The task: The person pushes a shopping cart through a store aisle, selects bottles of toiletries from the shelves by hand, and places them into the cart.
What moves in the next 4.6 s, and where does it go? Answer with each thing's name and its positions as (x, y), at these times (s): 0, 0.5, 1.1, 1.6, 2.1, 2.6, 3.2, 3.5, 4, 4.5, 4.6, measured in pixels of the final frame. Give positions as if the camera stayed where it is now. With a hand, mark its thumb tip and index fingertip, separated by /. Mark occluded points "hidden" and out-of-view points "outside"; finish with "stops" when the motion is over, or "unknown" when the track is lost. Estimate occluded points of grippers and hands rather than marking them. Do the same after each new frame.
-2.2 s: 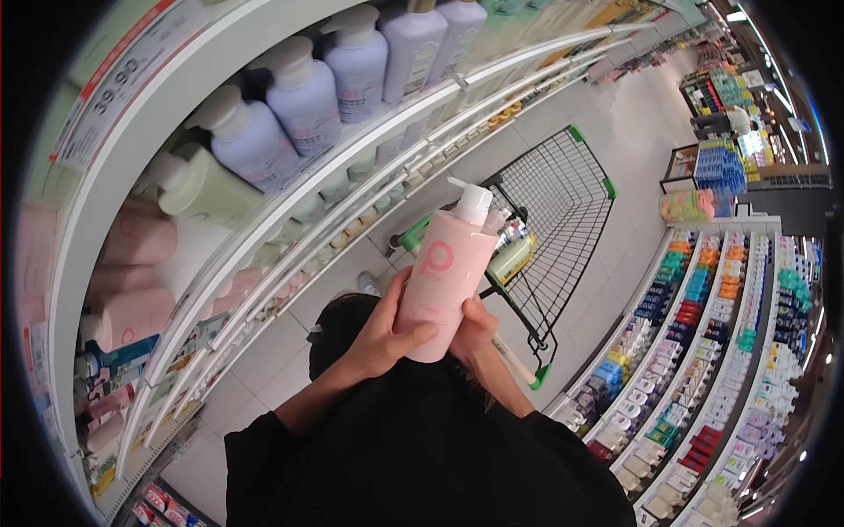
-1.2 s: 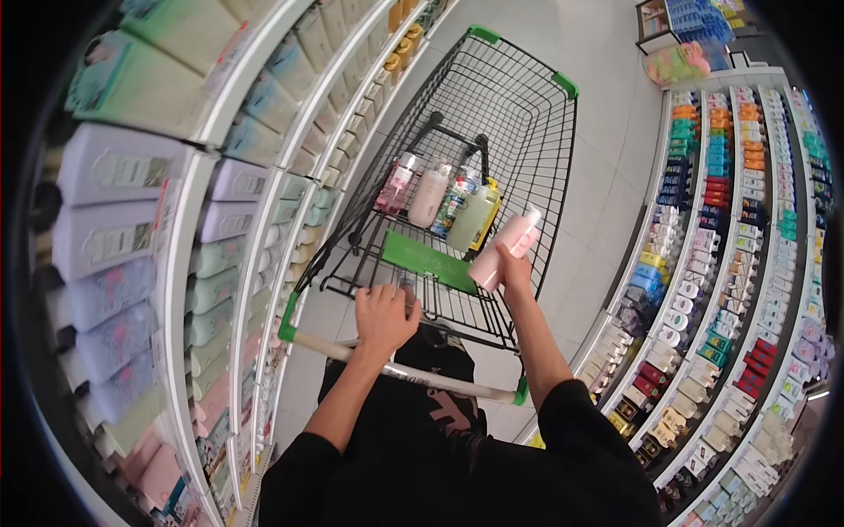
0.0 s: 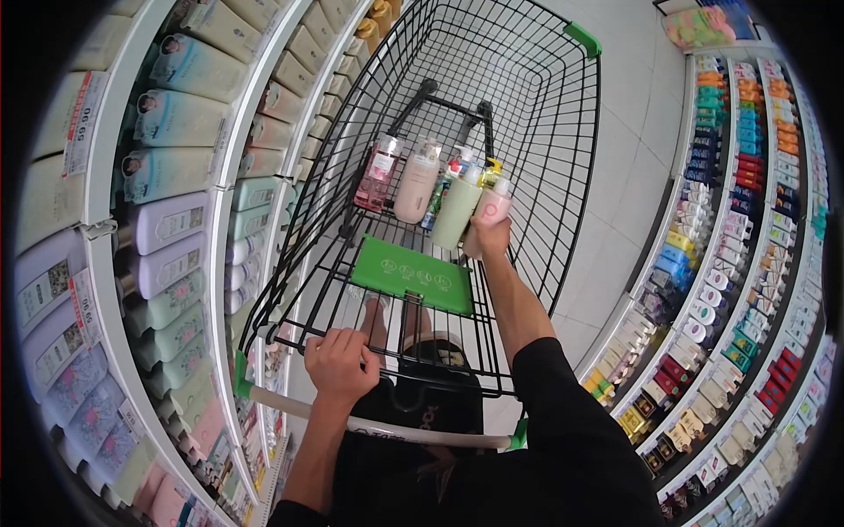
wire shopping cart with green trim: (442, 198) (438, 200) (430, 209) (448, 217) (407, 268) (389, 286) (425, 233) (463, 176) (516, 116) (538, 80) (543, 78)
pink pump bottle: (489, 215) (491, 211) (552, 88) stops
left hand: (363, 349)/(363, 344) (363, 349)/(363, 345) (365, 349)/(362, 347) (371, 362)/(363, 349) (327, 406)/(316, 384) (323, 410)/(322, 402) (347, 383)/(343, 373) (377, 342)/(370, 335) (410, 252)/(403, 246) (438, 188)/(430, 188) (444, 186)/(437, 181)
right hand: (473, 219)/(499, 217) (482, 225)/(502, 218) (462, 271)/(469, 263) (459, 321)/(457, 308) (463, 391)/(468, 380) (443, 415)/(453, 406) (472, 386)/(484, 375) (510, 349)/(522, 336) (551, 279)/(563, 267) (588, 232)/(597, 224) (592, 229)/(601, 221)

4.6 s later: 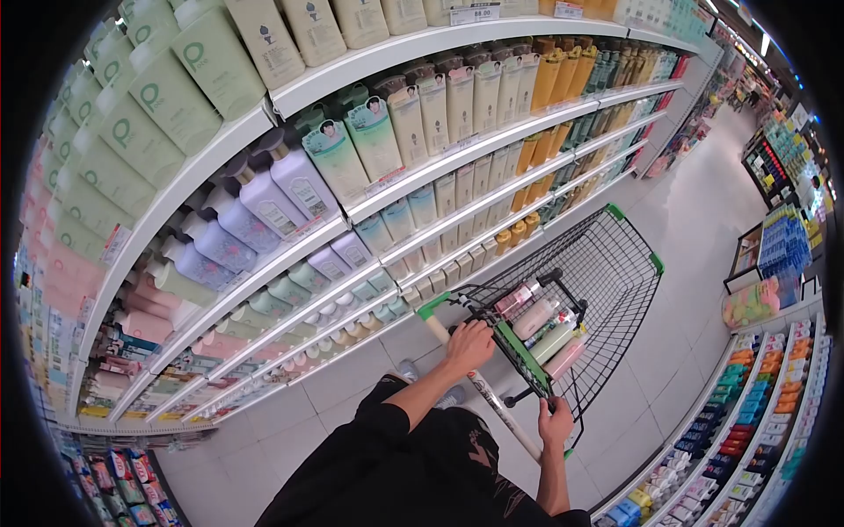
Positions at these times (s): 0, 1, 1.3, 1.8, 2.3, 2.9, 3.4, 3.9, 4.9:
wire shopping cart with green trim: (559, 320) (559, 263) (557, 251) (550, 245) stops
green-and-white gradient pump bottle: (374, 141) (374, 141) (374, 141) (374, 141) (374, 141) hidden hidden (389, 133) (400, 170)
left hand: (489, 339)/(488, 337) (517, 329)/(512, 329) (513, 331)/(510, 332) (451, 256)/(456, 252) (462, 290)/(463, 279) (419, 288)/(416, 280) (418, 289)/(418, 277) (411, 291)/(410, 279) (383, 227)/(399, 220)
right hand: (542, 400)/(550, 401) (562, 381)/(566, 380) (567, 376)/(570, 375) (583, 379)/(584, 380) (488, 184)/(487, 176) (381, 102)/(387, 95) (383, 101)/(384, 91) (381, 131)/(382, 98) (406, 185)/(435, 63)

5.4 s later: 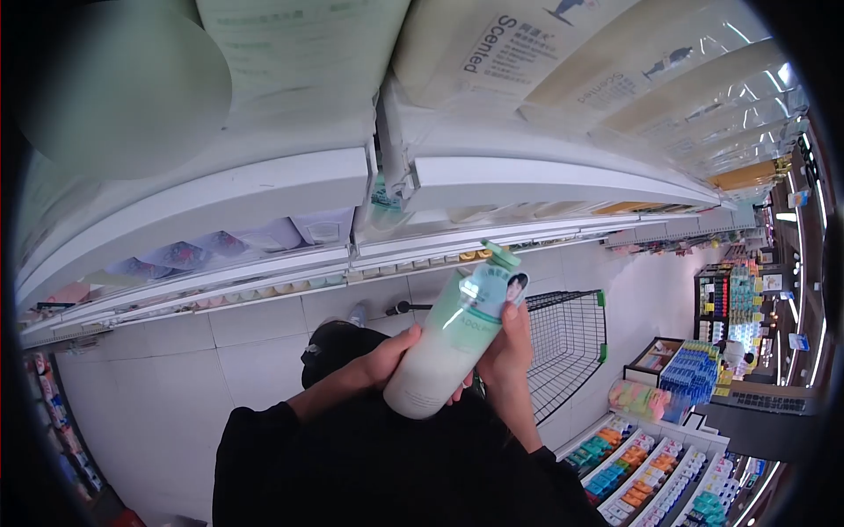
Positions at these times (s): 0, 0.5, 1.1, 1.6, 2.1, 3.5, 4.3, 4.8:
green-and-white gradient pump bottle: (451, 336) (443, 337) (452, 331) (449, 338) (446, 344) (450, 357) (488, 350) (581, 365)
left hand: (415, 320)/(472, 356) (411, 304)/(472, 348) (418, 318)/(465, 341) (411, 323)/(453, 347) (424, 337)/(444, 311) (408, 346)/(461, 362) (436, 348)/(473, 366) (518, 379)/(511, 360)
right hand: (510, 306)/(495, 273) (501, 294)/(485, 270) (499, 311)/(503, 277) (465, 345)/(512, 288) (468, 352)/(500, 293) (475, 361)/(480, 325) (478, 358)/(502, 319) (505, 393)/(514, 358)

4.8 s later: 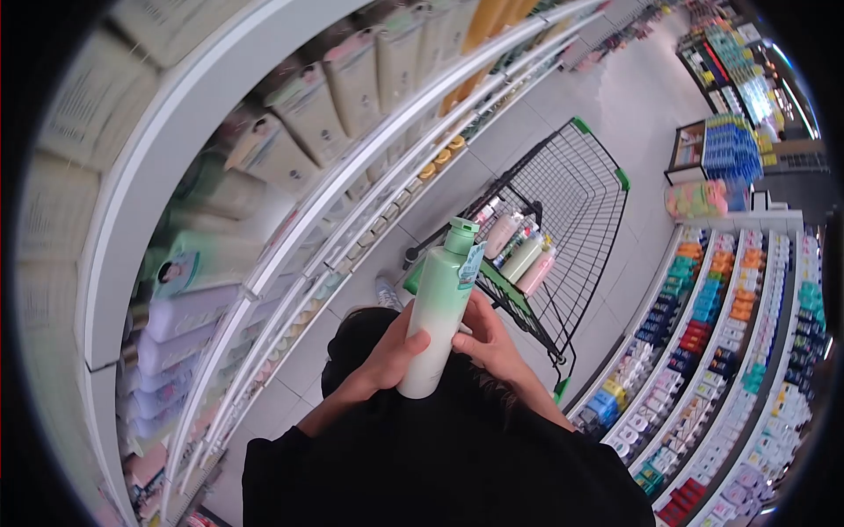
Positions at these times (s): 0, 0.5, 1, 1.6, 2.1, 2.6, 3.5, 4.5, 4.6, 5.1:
wire shopping cart with green trim: (538, 248) (538, 248) (538, 248) (540, 243) (553, 232) (567, 212) (587, 203) (592, 199) stops
green-and-white gradient pump bottle: (438, 314) (649, 228) (625, 219) (555, 218) (564, 210) (572, 202) stops
cream rectangular pump bottle: (398, 59) (398, 59) (398, 59) (398, 59) (398, 59) (398, 59) (398, 59) (361, 82) stops
left hand: (427, 333)/(441, 296) (520, 299)/(513, 303) (517, 267)/(511, 260) (486, 278)/(487, 272) (495, 273)/(497, 266) (514, 254)/(510, 252) (403, 157)/(388, 129) (367, 74)/(328, 50) (367, 74)/(327, 50) (370, 82)/(330, 44)
right hand: (449, 340)/(456, 284) (512, 335)/(512, 293) (543, 256)/(550, 256) (503, 242)/(518, 247) (512, 248)/(519, 248) (533, 268)/(532, 265) (547, 247)/(546, 234) (531, 244)/(531, 231) stops

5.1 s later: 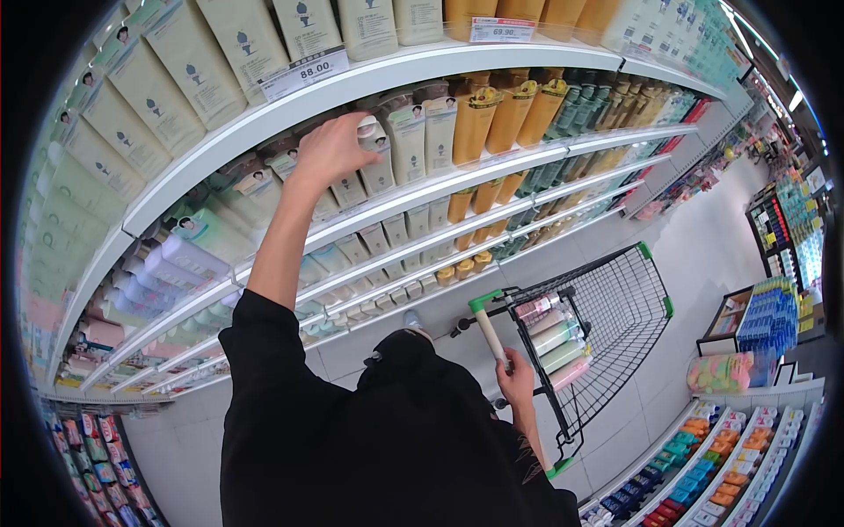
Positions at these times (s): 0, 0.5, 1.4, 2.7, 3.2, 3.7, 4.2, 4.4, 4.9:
cream rectangular pump bottle: (374, 158) (374, 157) (480, 382) (508, 372) (520, 372) (531, 360) (511, 364) stops
left hand: (375, 158)/(361, 117) (375, 158)/(365, 117) (490, 386)/(530, 300) (513, 386)/(516, 319) unknown
right hand: (500, 361)/(505, 351) (499, 360)/(506, 351) (512, 419)/(449, 369) (549, 381)/(492, 357) (553, 381)/(505, 348) (531, 377)/(529, 351) (505, 402)/(537, 370) (506, 399)/(536, 371) (507, 397)/(532, 375)

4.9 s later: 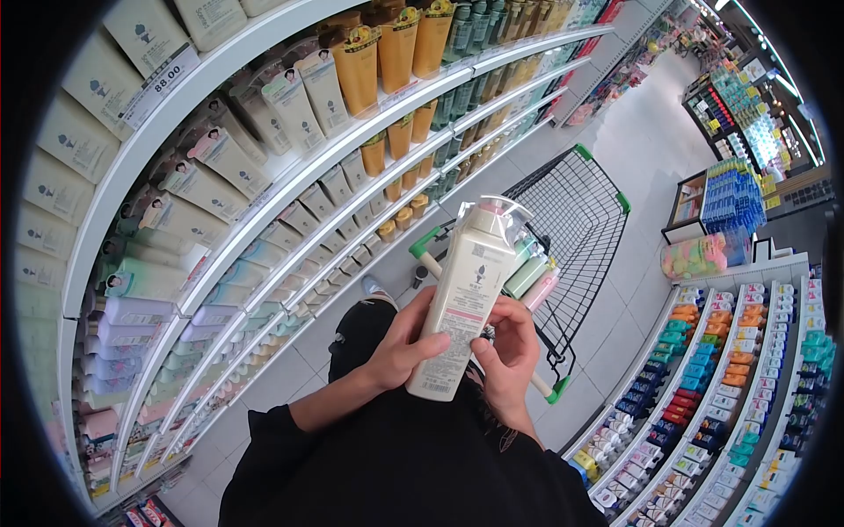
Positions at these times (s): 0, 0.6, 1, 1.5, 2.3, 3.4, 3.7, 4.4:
wire shopping cart with green trim: (543, 260) (543, 260) (543, 260) (543, 260) (543, 260) (543, 260) (529, 249) (533, 250)
cream rectangular pump bottle: (463, 306) (473, 303) (479, 303) (479, 292) (471, 266) (515, 249) (504, 248) (503, 248)
left hand: (446, 338)/(462, 294) (456, 349)/(460, 289) (463, 352)/(463, 288) (464, 337)/(465, 281) (468, 281)/(463, 247) (493, 253)/(491, 245) (495, 248)/(497, 243) (499, 257)/(501, 252)
right hand: (469, 340)/(489, 307) (489, 319)/(516, 268) (501, 309)/(519, 265) (503, 295)/(509, 266) (494, 260)/(478, 248) (515, 239)/(516, 246) (498, 242)/(509, 251) (497, 242)/(510, 254)

